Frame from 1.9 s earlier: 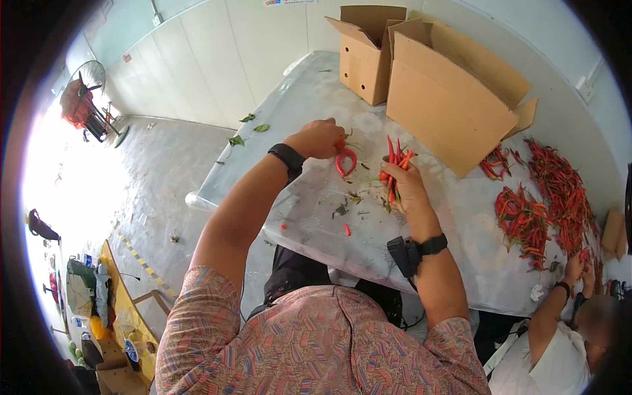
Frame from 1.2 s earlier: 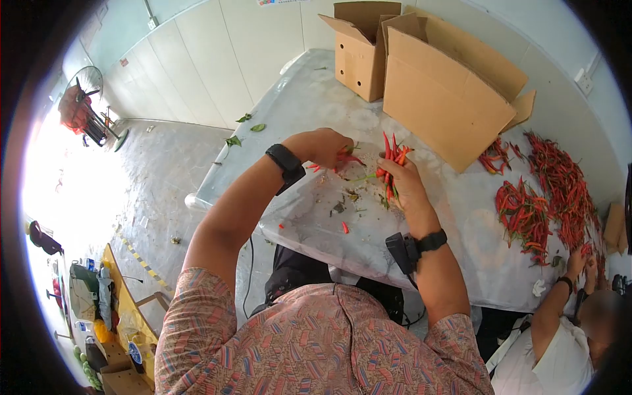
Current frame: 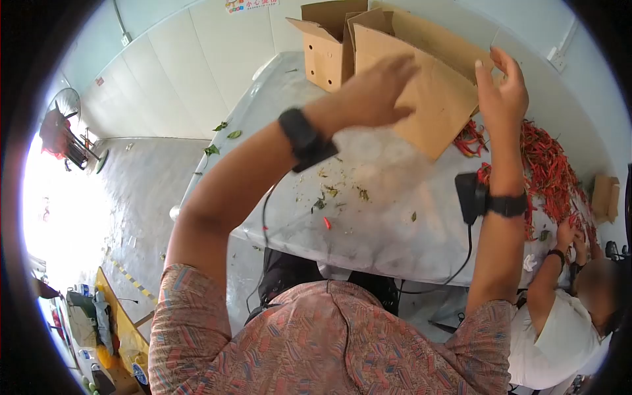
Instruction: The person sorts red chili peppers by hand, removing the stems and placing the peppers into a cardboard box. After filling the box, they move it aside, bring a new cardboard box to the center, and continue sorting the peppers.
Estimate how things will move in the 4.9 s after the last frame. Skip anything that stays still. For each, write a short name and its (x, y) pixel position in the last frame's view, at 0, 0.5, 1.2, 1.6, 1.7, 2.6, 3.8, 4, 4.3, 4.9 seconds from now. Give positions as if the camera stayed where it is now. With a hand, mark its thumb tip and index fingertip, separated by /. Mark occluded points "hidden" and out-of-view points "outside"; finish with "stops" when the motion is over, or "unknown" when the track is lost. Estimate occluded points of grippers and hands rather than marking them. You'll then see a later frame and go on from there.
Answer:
green stem scraps: (331, 196) (317, 194) (313, 186) (287, 161) (277, 152) stops
pile of red chili peppers: (499, 191) (499, 191) (493, 189) (455, 192) (433, 191) (368, 174) (355, 167) (353, 167) (353, 160) (346, 164)
small handful of red chili peppers: hidden hidden hidden hidden hidden hidden (476, 222) (476, 222) (473, 216) (385, 162)
left hand: (409, 109)/(417, 67) (311, 203)/(318, 163) (296, 185)/(296, 151) (341, 199)/(353, 162) (376, 223)/(397, 186) (334, 228)/(357, 186) (345, 199)/(356, 179) (351, 232)/(372, 213) (322, 201)/(336, 193) (339, 169)/(343, 159)
right hand: (474, 64)/(492, 51) (448, 160)/(463, 140) (501, 185)/(515, 180) (456, 179)/(477, 171) (432, 177)/(459, 168) (448, 174)/(467, 159) (435, 177)/(432, 170) (415, 191)/(417, 182) (471, 225)/(486, 216) (376, 160)/(372, 161)

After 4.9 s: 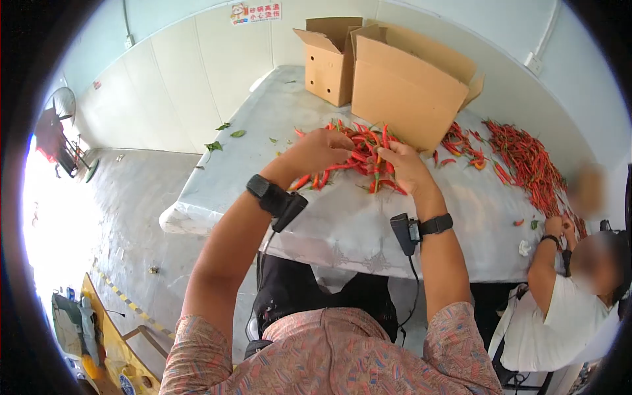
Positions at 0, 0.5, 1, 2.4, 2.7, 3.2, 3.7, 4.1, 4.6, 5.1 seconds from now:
small handful of red chili peppers: (387, 150) (400, 141) (419, 153) (413, 148) (404, 154) hidden hidden hidden hidden hidden
red chili pepper: hidden hidden hidden hidden hidden (401, 147) (392, 135) (384, 140) hidden hidden
left hand: (346, 156)/(348, 149) (390, 151)/(387, 151) (374, 139)/(377, 137) (378, 143)/(381, 151) (375, 135)/(379, 143) (375, 137)/(380, 143) (375, 135)/(382, 143) (370, 129)/(376, 139) (367, 133)/(376, 135) (363, 131)/(372, 132)
right hand: (377, 150)/(373, 153) (392, 136)/(386, 136) (408, 148)/(408, 148) (399, 140)/(398, 145) (397, 144)/(396, 146) (407, 154)/(409, 148) (406, 137)/(403, 140) (391, 137)/(383, 142) (422, 144)/(420, 142) (406, 153)/(408, 146)

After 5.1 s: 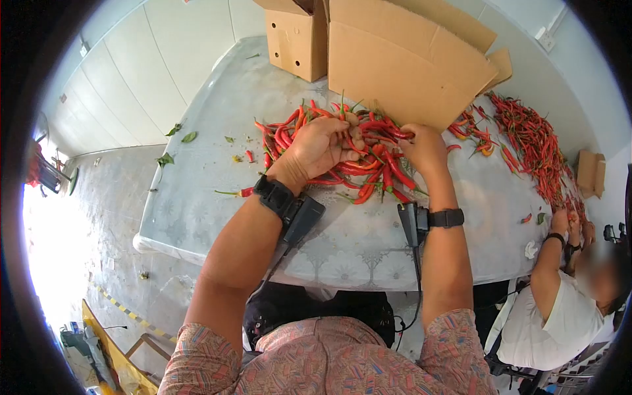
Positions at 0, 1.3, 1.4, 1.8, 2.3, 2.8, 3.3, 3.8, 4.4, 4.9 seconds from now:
thin orange-red chili pepper: hidden hidden hidden (400, 128) (403, 131) (393, 146) (367, 151) hidden hidden hidden
red chili pepper: (452, 148) (452, 148) (452, 148) (452, 148) (452, 148) (452, 148) (452, 148) (436, 150) (415, 152) (375, 147)
left hand: (344, 121)/(356, 123) (348, 116)/(361, 126) (347, 116)/(361, 126) (347, 115)/(362, 127) (349, 119)/(365, 129) (353, 120)/(366, 132) (371, 146)/(371, 140) (361, 129)/(359, 134) (361, 129)/(361, 135) (372, 146)/(369, 145)
right hand: (401, 142)/(404, 131) (392, 146)/(396, 130) (392, 150)/(390, 136) (406, 139)/(405, 118) (409, 140)/(408, 125) (390, 137)/(390, 140) (373, 131)/(362, 126) (442, 141)/(448, 141) (414, 143)/(418, 146) (377, 130)/(377, 137)

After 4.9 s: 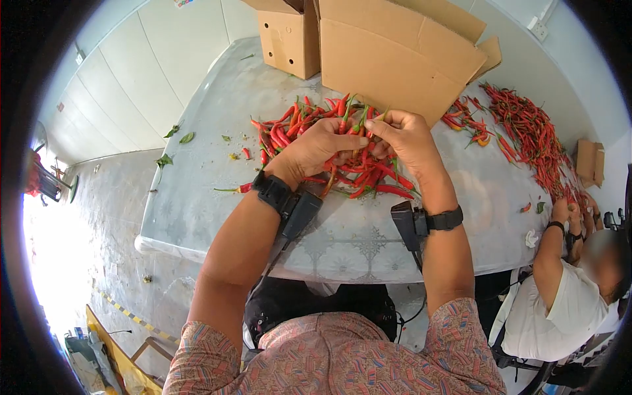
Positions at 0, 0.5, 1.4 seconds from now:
bunch of red chili peppers with stems: (348, 133) (342, 130) (322, 122)
red chili pepper: hidden (422, 168) (345, 101)
left hand: (365, 138)/(362, 137) (350, 117)/(354, 120) (322, 101)/(332, 106)
right hand: (369, 122)/(370, 130) (418, 149)/(424, 144) (365, 115)/(354, 96)

